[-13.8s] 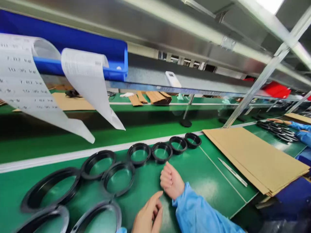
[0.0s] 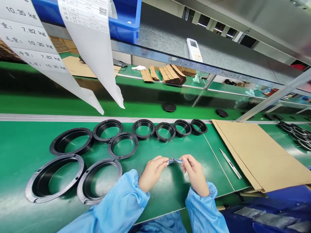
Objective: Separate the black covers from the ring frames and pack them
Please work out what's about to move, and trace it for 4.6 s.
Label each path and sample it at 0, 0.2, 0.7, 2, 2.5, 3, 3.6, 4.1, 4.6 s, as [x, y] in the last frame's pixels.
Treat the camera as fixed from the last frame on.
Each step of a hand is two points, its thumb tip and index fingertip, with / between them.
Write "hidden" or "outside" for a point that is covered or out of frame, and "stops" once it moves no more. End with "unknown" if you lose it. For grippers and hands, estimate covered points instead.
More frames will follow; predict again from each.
metal nail clipper: [174, 161] [178, 162] [174, 164] [173, 160] [178, 170] [178, 171] [177, 170] stops
left hand: [168, 163]/[172, 164] [170, 167]/[172, 163] [173, 173]/[172, 162] [170, 167]/[170, 157] [175, 176]/[177, 164] [175, 176]/[178, 164] [174, 175]/[178, 164] [174, 174]/[178, 164] [173, 173]/[177, 165]
right hand: [183, 158]/[180, 162] [186, 157]/[183, 162] [188, 155]/[182, 157] [189, 162]/[184, 158] [202, 164]/[195, 173] [195, 162]/[192, 172] [193, 162]/[188, 173] stops

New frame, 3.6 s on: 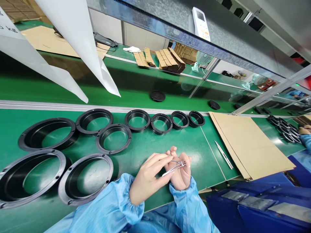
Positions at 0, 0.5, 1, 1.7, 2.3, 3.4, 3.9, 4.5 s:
metal nail clipper: [174, 167] [173, 166] [173, 166] [172, 166] [173, 165] [167, 152] [159, 148] [159, 148]
left hand: [171, 171]/[175, 160] [170, 170]/[175, 160] [170, 169]/[174, 162] [169, 169]/[175, 162] [167, 168]/[172, 163] [165, 160]/[164, 150] [156, 150]/[161, 148] [155, 149]/[160, 148]
right hand: [191, 158]/[185, 168] [191, 157]/[184, 169] [190, 158]/[184, 169] [190, 158]/[184, 169] [190, 159]/[186, 170] [193, 155]/[186, 165] [170, 156]/[170, 143] [170, 157]/[167, 144]

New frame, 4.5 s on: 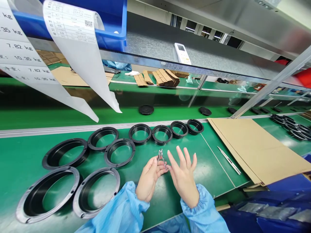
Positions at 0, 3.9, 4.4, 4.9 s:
round black louvered cover: [146, 110] [146, 110] [134, 118] [110, 135]
right hand: [172, 165]/[168, 153] [143, 114]/[144, 116] unknown

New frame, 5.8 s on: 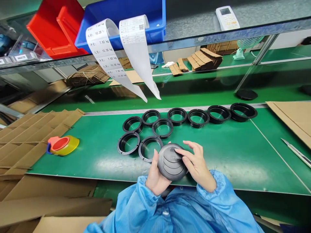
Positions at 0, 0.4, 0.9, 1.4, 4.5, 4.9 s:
round black louvered cover: [173, 162] [175, 162] [176, 160] [172, 158] hidden [247, 111]
round black louvered cover: [247, 95] [247, 95] [247, 95] [247, 95] hidden [192, 121]
left hand: [156, 150]/[170, 144] [161, 149]/[172, 145] [163, 149]/[178, 148] [162, 149]/[176, 149] unknown
right hand: [183, 157]/[175, 151] [184, 159]/[176, 154] [191, 151]/[179, 153] [181, 176]/[176, 155] unknown

